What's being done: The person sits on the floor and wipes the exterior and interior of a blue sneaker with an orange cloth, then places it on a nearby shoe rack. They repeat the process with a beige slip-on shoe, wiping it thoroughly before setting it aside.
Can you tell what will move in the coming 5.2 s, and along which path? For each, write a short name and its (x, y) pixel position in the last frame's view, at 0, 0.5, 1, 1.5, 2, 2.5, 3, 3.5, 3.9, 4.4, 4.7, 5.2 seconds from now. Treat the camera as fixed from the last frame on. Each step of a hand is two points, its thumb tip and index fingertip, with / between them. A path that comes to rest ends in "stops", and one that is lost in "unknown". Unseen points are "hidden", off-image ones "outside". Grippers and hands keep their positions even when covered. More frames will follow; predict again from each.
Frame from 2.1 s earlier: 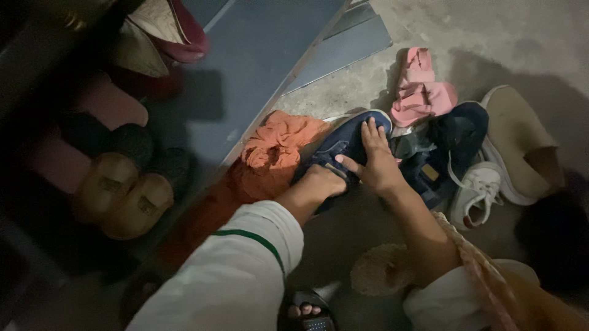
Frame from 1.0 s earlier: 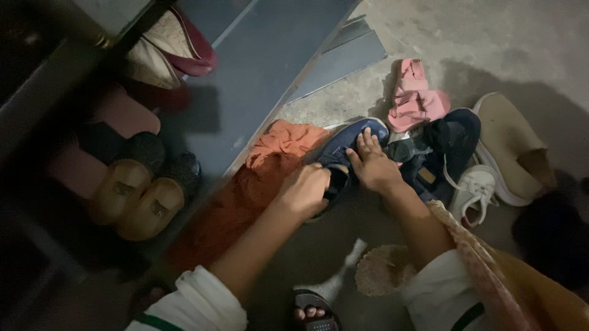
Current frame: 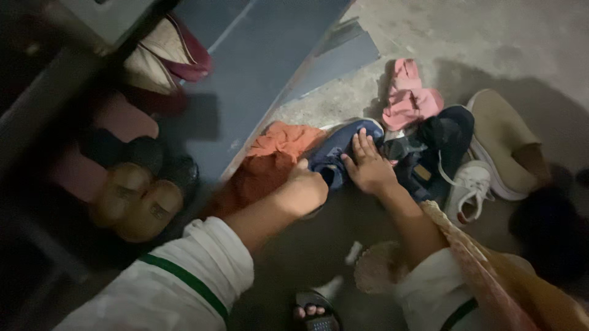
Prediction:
left hand: (316, 195)/(311, 195) (328, 236)/(309, 206) (346, 228)/(309, 204) (349, 234)/(311, 210) (344, 228)/(309, 208) (331, 190)/(334, 187) (334, 193)/(329, 196) (331, 186)/(329, 187) (348, 163)/(346, 164) (334, 189)/(334, 188) (335, 186)/(336, 184) (335, 185)/(338, 181)
right hand: (345, 158)/(358, 135) (343, 159)/(357, 134) (344, 159)/(358, 134) (344, 158)/(359, 134) (345, 156)/(360, 132) (346, 152)/(369, 128) (361, 136)/(385, 117) (366, 128)/(380, 114) (364, 130)/(378, 116) (369, 146)/(370, 123) (366, 152)/(362, 135) (367, 155)/(360, 131)

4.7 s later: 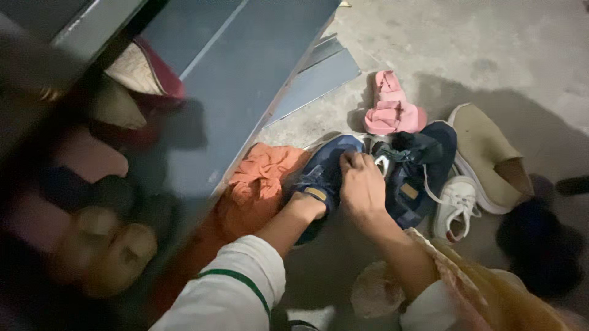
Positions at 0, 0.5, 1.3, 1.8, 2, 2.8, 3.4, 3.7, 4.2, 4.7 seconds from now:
left hand: (320, 207)/(322, 203) (320, 206)/(324, 200) (327, 240)/(316, 221) (347, 266)/(309, 220) (355, 259)/(312, 200) (349, 243)/(316, 205) (330, 242)/(311, 215) (317, 233)/(315, 225) (321, 207)/(317, 200) (328, 203)/(326, 190)
right hand: (350, 174)/(345, 155) (351, 177)/(343, 151) (349, 180)/(344, 153) (348, 182)/(343, 153) (349, 190)/(341, 154) (333, 182)/(334, 157) (314, 210)/(313, 187) (324, 207)/(322, 199) (322, 202)/(321, 195) (325, 202)/(324, 193)

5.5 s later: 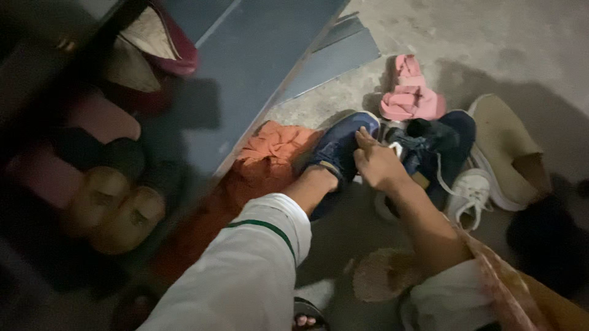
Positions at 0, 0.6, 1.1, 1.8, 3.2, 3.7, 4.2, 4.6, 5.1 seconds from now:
navy blue sneaker: (335, 154) (333, 150) (333, 152) (337, 151) (336, 158) (357, 140) stops
dark patterned sock: (425, 136) (425, 136) (425, 136) (425, 136) (425, 136) (419, 134) (352, 141) (330, 140) (362, 152)
left hand: (342, 180)/(342, 173) (337, 183)/(340, 178) (336, 186)/(338, 183) (328, 180)/(331, 176) (325, 226)/(314, 205) (300, 171)/(295, 157) (341, 171)/(328, 136) (287, 132)/(290, 140) (334, 168)/(317, 137)
right hand: (360, 152)/(361, 131) (359, 153)/(356, 128) (362, 156)/(358, 131) (362, 157)/(359, 130) (362, 163)/(361, 130) (411, 153)/(445, 123) (383, 149)/(377, 152) (387, 146)/(386, 154) (404, 141)/(382, 140)

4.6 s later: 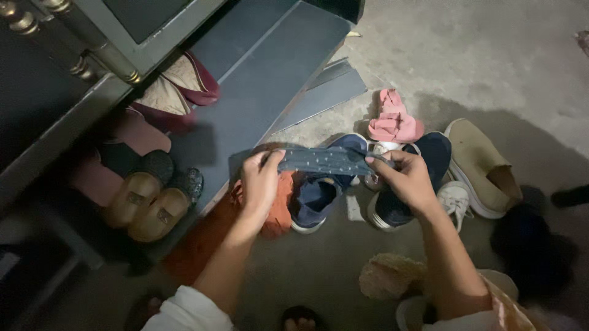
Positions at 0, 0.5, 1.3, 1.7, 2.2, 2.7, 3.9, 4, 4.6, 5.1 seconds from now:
dark patterned sock: (324, 161) (353, 170) (341, 166) (340, 167) (343, 183) (361, 177) (353, 190) (356, 192) (345, 192) (344, 190)
left hand: (286, 150)/(289, 157) (325, 177)/(311, 153) (338, 164)/(338, 159) (326, 166)/(325, 163) (321, 178)/(317, 167) (341, 184)/(348, 168) (338, 177)/(335, 166) (337, 176)/(334, 164) (334, 173)/(332, 174) (328, 161)/(329, 160)
right hand: (370, 160)/(370, 167) (384, 156)/(367, 155) (368, 154)/(354, 156) (353, 180)/(367, 156) (346, 183)/(362, 148) (363, 175)/(380, 153) (378, 186)/(369, 162) (374, 180)/(370, 160) (374, 184)/(364, 162) (366, 187)/(373, 158)

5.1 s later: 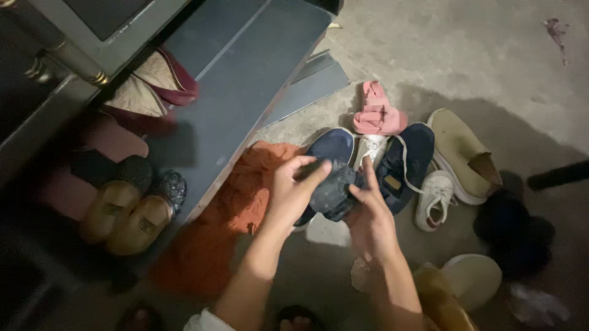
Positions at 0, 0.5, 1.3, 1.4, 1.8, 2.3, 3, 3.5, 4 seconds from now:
navy blue sneaker: (329, 152) (329, 152) (329, 152) (329, 152) (329, 152) (329, 152) (329, 152) (324, 170) (322, 169)
dark patterned sock: (333, 189) (334, 178) (335, 167) (337, 190) (335, 176) (329, 176) (290, 157) (306, 187) hidden
left hand: (317, 162)/(317, 160) (275, 147)/(278, 148) (277, 136)/(281, 138) (296, 130)/(301, 133) (283, 125)/(291, 141) (264, 130)/(276, 145) (286, 144)/(282, 135) (298, 188)/(304, 176) (318, 207)/(321, 194)
right hand: (357, 188)/(362, 157) (396, 179)/(401, 172) (388, 165)/(393, 159) (384, 162)/(384, 161) (392, 156)/(393, 163) (396, 151)/(394, 154) (355, 170)/(365, 160) (314, 208)/(323, 185) (312, 213)/(320, 181)

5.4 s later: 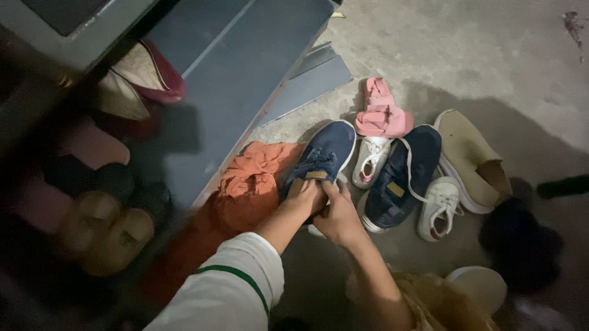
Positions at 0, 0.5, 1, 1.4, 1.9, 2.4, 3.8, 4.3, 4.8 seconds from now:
navy blue sneaker: (319, 165) (319, 170) (313, 179) (299, 107) (186, 31) (171, 15) (187, 40) stops
navy blue sneaker: (402, 178) (402, 178) (402, 178) (402, 178) (402, 178) (402, 178) (402, 178) (412, 176) (395, 162)
left hand: (320, 195)/(319, 187) (321, 202)/(322, 199) (322, 219)/(330, 198) (319, 178)/(330, 144) (256, 96)/(251, 61) (218, 53)/(209, 34) (305, 160)/(309, 137) (359, 187)/(361, 173) (369, 192)/(340, 131)
right hand: (316, 217)/(320, 179) (323, 214)/(327, 183) (343, 201)/(356, 174) (302, 183)/(359, 124) (248, 110)/(274, 51) (236, 78)/(240, 51) (377, 202)/(392, 180) (368, 219)/(381, 197) (381, 232)/(367, 214)

